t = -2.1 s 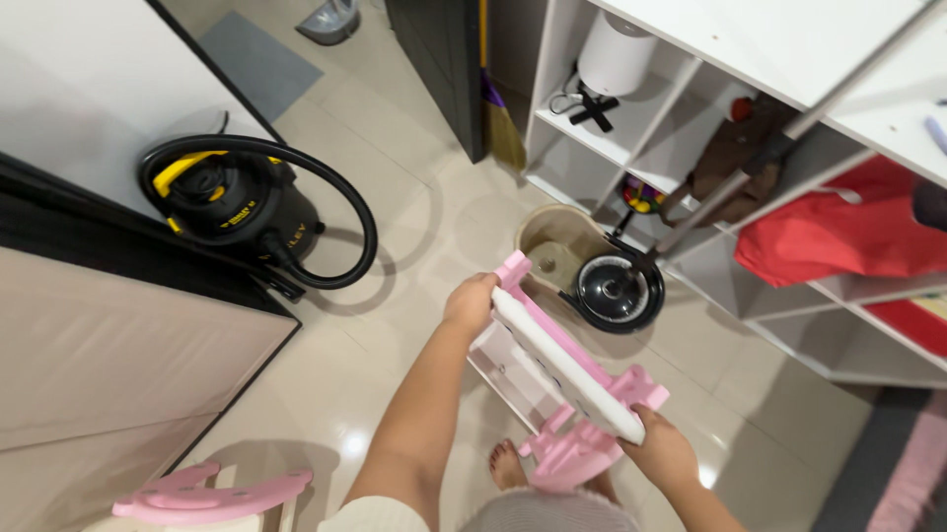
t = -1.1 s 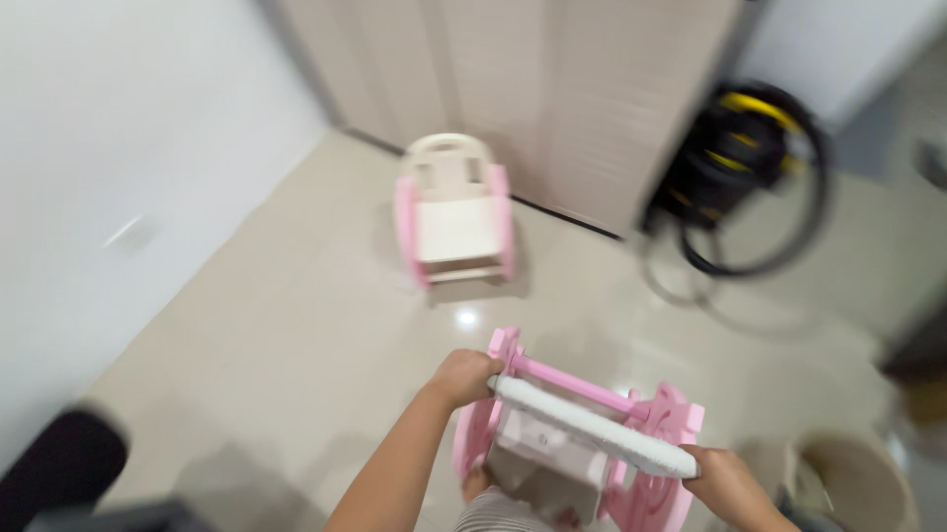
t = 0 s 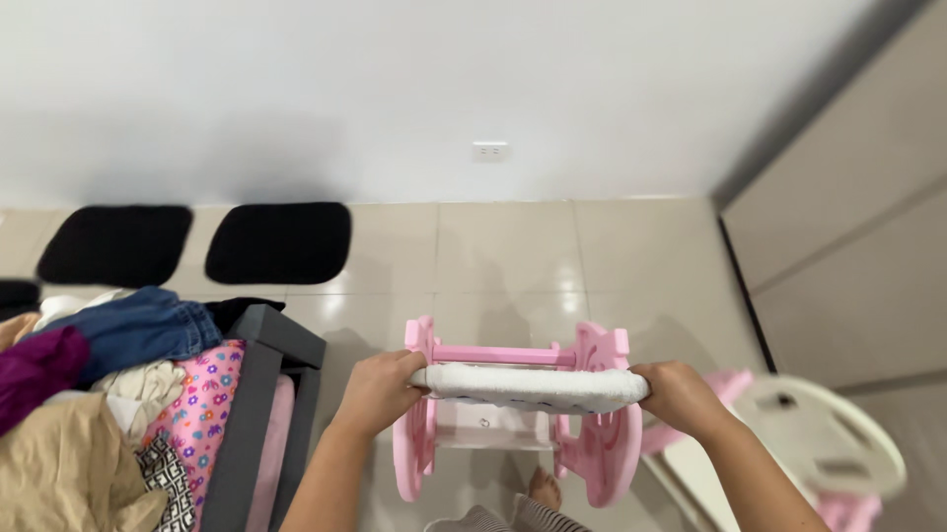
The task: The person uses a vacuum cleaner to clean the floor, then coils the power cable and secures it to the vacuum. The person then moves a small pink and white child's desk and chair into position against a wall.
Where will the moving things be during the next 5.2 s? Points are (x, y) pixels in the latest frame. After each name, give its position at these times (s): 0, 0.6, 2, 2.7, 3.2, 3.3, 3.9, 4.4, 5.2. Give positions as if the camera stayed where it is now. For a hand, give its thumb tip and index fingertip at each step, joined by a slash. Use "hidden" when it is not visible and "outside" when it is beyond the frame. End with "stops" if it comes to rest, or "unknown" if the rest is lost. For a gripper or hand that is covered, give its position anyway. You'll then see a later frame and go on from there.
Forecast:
pink and white child's easel desk: (518, 406) (503, 273) (475, 172) (480, 163) (473, 168) stops
left hand: (424, 389)/(420, 374) (423, 249)/(417, 232) (414, 139)/(415, 127) (421, 127)/(421, 115) (390, 143)/(377, 125) (378, 162)/(365, 151) (356, 260)/(351, 256) (351, 343)/(349, 337) (392, 346)/(389, 340)
right hand: (640, 401)/(625, 379) (589, 234)/(579, 222) (537, 144)/(532, 141) (538, 131)/(535, 126) (567, 169)/(572, 144) (575, 188)/(576, 169) (641, 305)/(643, 295) (654, 410)/(658, 392) (711, 451)/(717, 436)

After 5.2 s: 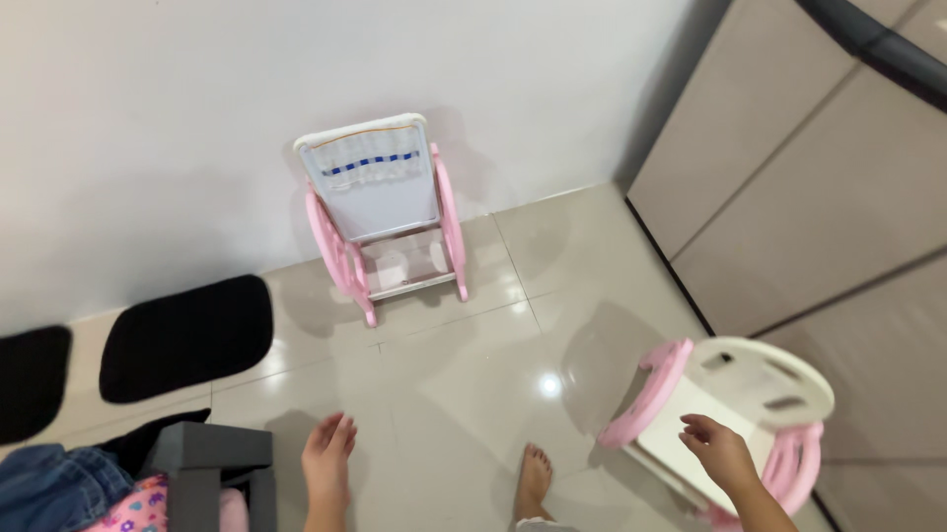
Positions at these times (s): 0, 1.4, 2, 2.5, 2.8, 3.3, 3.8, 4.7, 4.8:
pink and white child's easel desk: (382, 210) (382, 210) (395, 207) (405, 205) (421, 225) (476, 214) (419, 207) (407, 192) (407, 192)
pink and white child's chair: (721, 426) (721, 426) (721, 426) (721, 426) (721, 426) (721, 426) (721, 426) (688, 448) (689, 451)
left hand: (346, 421)/(342, 414) (329, 264)/(303, 258) (332, 268)/(320, 263) (343, 264)/(329, 256) (359, 272)/(350, 267) (411, 237)/(408, 226) (376, 258)/(356, 252) (478, 360)/(470, 330) (480, 371)/(469, 350)
right hand: (681, 434)/(683, 417) (467, 240)/(487, 224) (469, 231)/(474, 216) (487, 250)/(497, 237) (499, 277)/(510, 264) (535, 297)/(553, 287) (510, 274)/(528, 267) (711, 363)/(707, 387) (709, 361)/(706, 379)

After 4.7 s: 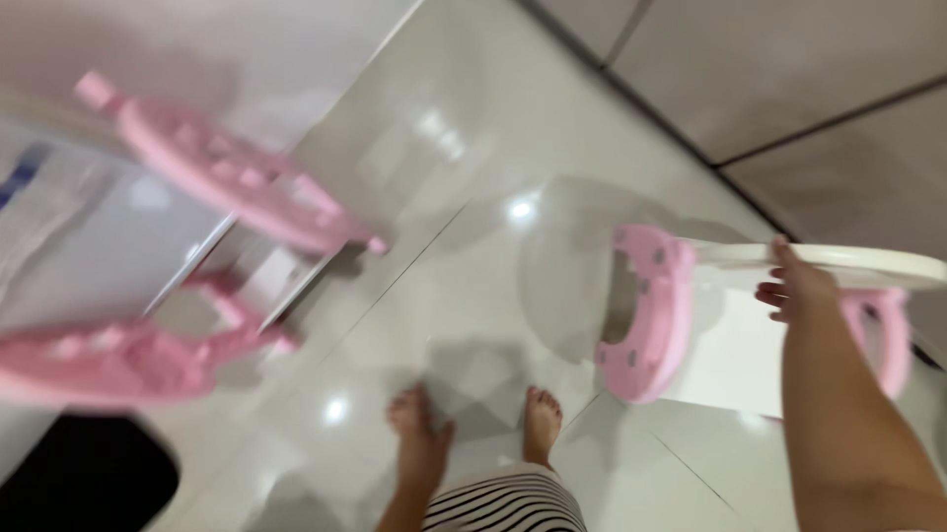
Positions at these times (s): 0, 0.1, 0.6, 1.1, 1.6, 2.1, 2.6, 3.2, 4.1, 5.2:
pink and white child's chair: (747, 325) (746, 329) (682, 330) (575, 308) (349, 421) (314, 417) (345, 400) (265, 391) stops
tiny scrap of debris: hidden hidden (300, 274) (300, 274) (300, 274) (300, 274) (300, 274) (300, 274) (309, 223) outside
left hand: (446, 422)/(411, 387) (458, 444)/(427, 413) (408, 492)/(378, 470) (402, 468)/(390, 450) (357, 468)/(346, 451) (380, 485)/(341, 477) (396, 488)/(379, 473) (274, 380)/(255, 373) (259, 439)/(231, 436) unknown
right hand: (777, 240)/(774, 272) (771, 233)/(768, 256) (701, 260)/(701, 264) (609, 355)/(612, 328) (460, 437)/(465, 431) (468, 423)/(441, 414) (492, 411)/(470, 411) (327, 247)/(320, 240) (316, 223)/(321, 222) outside

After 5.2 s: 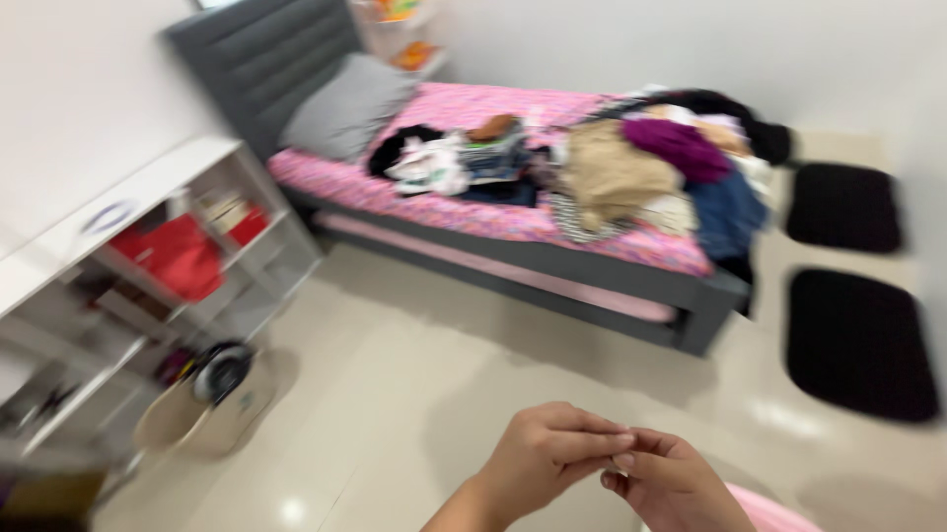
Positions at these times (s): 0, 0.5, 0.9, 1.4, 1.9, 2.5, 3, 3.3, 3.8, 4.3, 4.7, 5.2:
tiny scrap of debris: (618, 461) (348, 388) (250, 361) (183, 308) (92, 341) (54, 301) outside outside hidden hidden hidden hidden
left hand: (614, 461)/(627, 443) (324, 394)/(318, 383) (216, 361)/(206, 345) (160, 300)/(155, 290) (70, 328)/(62, 323) outside outside outside outside outside outside outside
right hand: (626, 453)/(609, 439) (357, 383)/(347, 392) (267, 358)/(262, 366) (196, 297)/(194, 307) (112, 334)/(117, 343) (42, 291)/(54, 296) outside outside outside outside outside outside

